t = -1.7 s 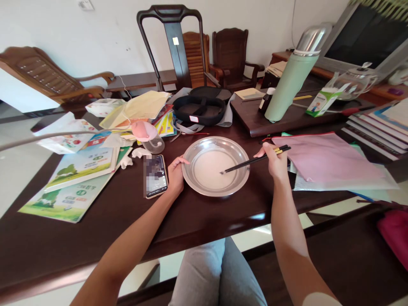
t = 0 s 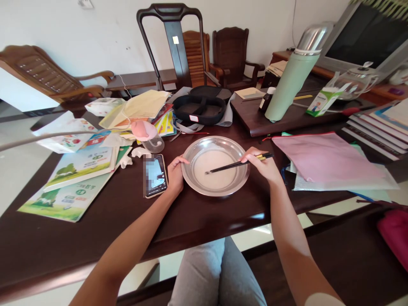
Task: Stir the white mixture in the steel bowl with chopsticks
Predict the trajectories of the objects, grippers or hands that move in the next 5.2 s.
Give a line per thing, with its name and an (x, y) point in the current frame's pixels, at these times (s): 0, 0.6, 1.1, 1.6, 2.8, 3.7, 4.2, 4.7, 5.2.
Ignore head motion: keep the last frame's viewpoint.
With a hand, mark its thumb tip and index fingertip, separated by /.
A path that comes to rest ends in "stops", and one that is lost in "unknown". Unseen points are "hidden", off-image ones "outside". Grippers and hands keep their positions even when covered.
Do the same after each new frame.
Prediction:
pair of black chopsticks with gold bands: (241, 163) (244, 158) (245, 159) (245, 160) (252, 160) (254, 157) (256, 157) stops
right hand: (245, 155)/(242, 163) (249, 152)/(244, 160) (250, 150)/(245, 159) (250, 149)/(247, 160) (257, 145)/(253, 160) (259, 143)/(252, 157) (261, 142)/(254, 156) stops

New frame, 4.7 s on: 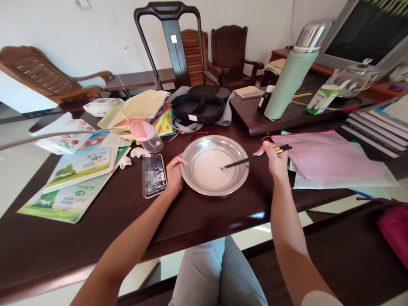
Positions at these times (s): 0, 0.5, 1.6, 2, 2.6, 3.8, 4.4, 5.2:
pair of black chopsticks with gold bands: (258, 157) (257, 158) (241, 161) (249, 160) (240, 161) (255, 157) (247, 161) (255, 155)
right hand: (262, 142)/(255, 156) (263, 142)/(255, 157) (246, 152)/(243, 161) (254, 146)/(249, 160) (245, 153)/(241, 161) (260, 142)/(253, 156) (252, 147)/(248, 160) (261, 141)/(253, 155)

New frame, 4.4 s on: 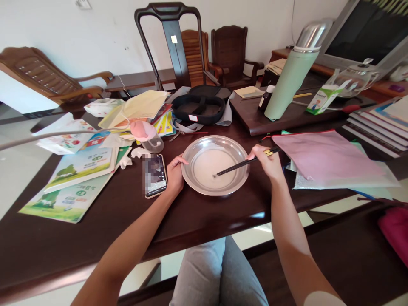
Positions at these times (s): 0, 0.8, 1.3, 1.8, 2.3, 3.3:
pair of black chopsticks with gold bands: (247, 162) (256, 155) (256, 158) (252, 159) (248, 161) (241, 160)
right hand: (253, 147)/(249, 160) (261, 141)/(254, 155) (261, 142)/(253, 157) (257, 144)/(251, 158) (254, 146)/(248, 159) (247, 150)/(243, 160)

